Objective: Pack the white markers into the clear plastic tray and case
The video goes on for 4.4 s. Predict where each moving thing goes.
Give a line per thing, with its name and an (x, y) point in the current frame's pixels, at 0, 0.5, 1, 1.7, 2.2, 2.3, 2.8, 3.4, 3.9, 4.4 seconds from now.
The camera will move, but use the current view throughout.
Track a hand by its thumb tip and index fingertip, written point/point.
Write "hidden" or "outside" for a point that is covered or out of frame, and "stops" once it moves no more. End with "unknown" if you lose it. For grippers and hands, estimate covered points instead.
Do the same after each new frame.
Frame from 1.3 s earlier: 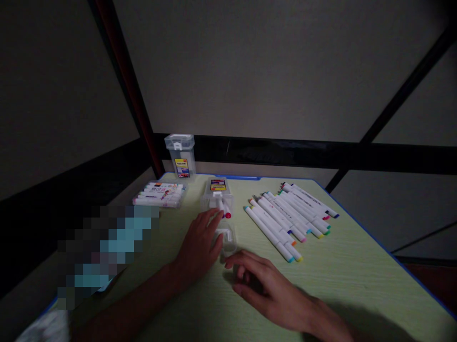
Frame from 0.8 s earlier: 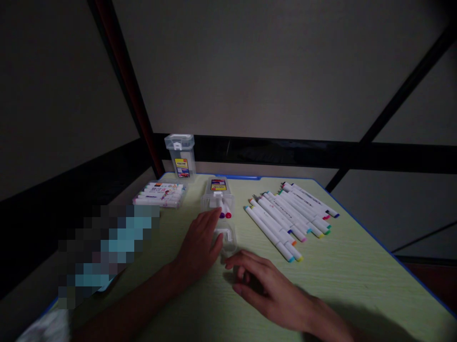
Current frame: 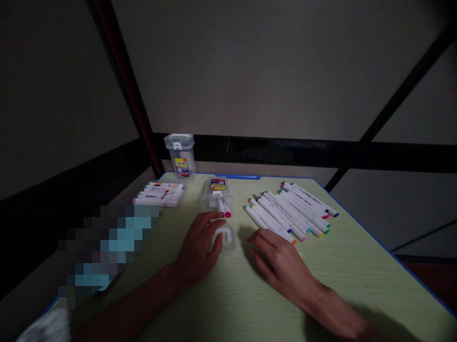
left hand: (218, 234)/(228, 223) (220, 236)/(229, 230) (220, 237)/(229, 233) (221, 237)/(229, 234) (221, 238)/(230, 236) (221, 237)/(230, 237) (222, 238)/(230, 237) (222, 239)/(231, 240) stops
right hand: (253, 250)/(246, 252) (267, 239)/(259, 229) (269, 236)/(264, 228) (266, 237)/(267, 235) stops

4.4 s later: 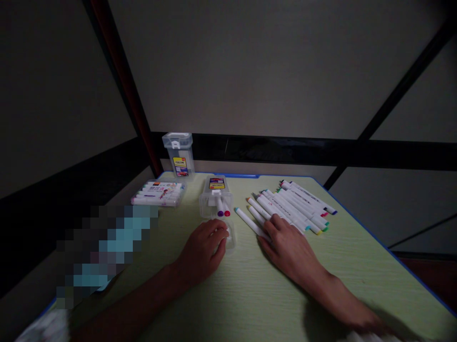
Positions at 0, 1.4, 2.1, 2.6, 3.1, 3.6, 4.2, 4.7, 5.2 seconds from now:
white marker with teal ends: (257, 230) (254, 223) (248, 224) (244, 228) (241, 231) (239, 233) stops
left hand: (223, 238)/(230, 241) (224, 239)/(230, 241) (224, 239)/(233, 235) (224, 240)/(232, 238) (225, 240)/(232, 237) (224, 240)/(233, 236) (218, 237)/(224, 227) (219, 238)/(226, 220) (220, 239)/(228, 221)
right hand: (264, 237)/(265, 237) (260, 233)/(262, 238) (258, 241)/(257, 242) (256, 244)/(254, 245) (253, 248)/(251, 248) (252, 249)/(250, 249) (251, 250)/(249, 250) (251, 252)/(250, 252) (249, 254)/(252, 257)

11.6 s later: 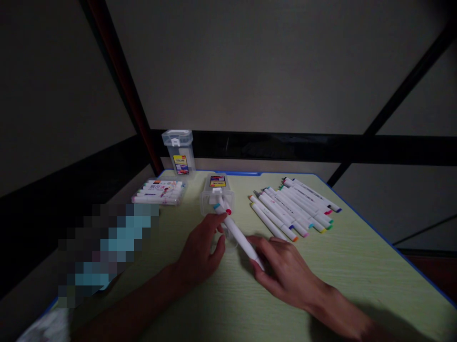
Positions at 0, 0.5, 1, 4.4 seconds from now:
white marker with teal ends: (239, 237) (238, 235) (238, 236) (229, 251)
left hand: (221, 236)/(229, 217) (218, 230)/(216, 203) (219, 228)/(217, 200) (219, 256)/(223, 244)
right hand: (253, 260)/(242, 245) (252, 258)/(241, 243) (252, 261)/(241, 244) (247, 260)/(250, 263)

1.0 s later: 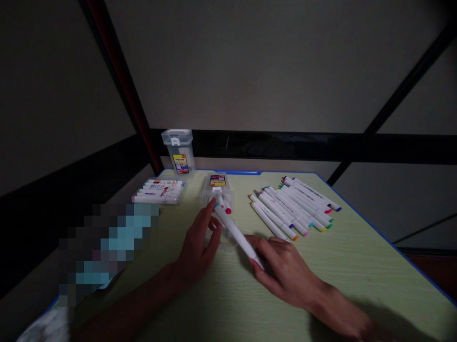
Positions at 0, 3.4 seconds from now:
white marker with teal ends: (238, 235) (229, 250)
left hand: (219, 227)/(217, 199) (219, 255)/(223, 243)
right hand: (252, 260)/(241, 243) (247, 259)/(250, 262)

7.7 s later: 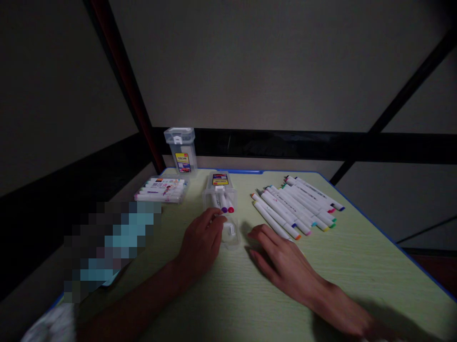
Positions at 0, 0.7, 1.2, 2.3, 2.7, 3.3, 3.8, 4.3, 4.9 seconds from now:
white marker with yellow ends: (276, 226) (276, 226) (276, 226) (276, 226) (276, 226) (274, 222) (272, 215) (246, 234) (240, 245)
left hand: (220, 225)/(229, 222) (220, 225)/(227, 213) (219, 225)/(224, 209) (224, 236)/(232, 236) (225, 238)/(233, 239) (226, 238)/(234, 240) (227, 239)/(235, 241) (218, 231)/(217, 211) (227, 239)/(230, 239)
right hand: (255, 250)/(246, 243) (255, 251)/(247, 244) (254, 251)/(248, 246) (257, 246)/(250, 241) (277, 229)/(266, 218) (280, 227)/(277, 223) (278, 223)/(280, 226) (259, 249)/(257, 248) (258, 255)/(252, 248)

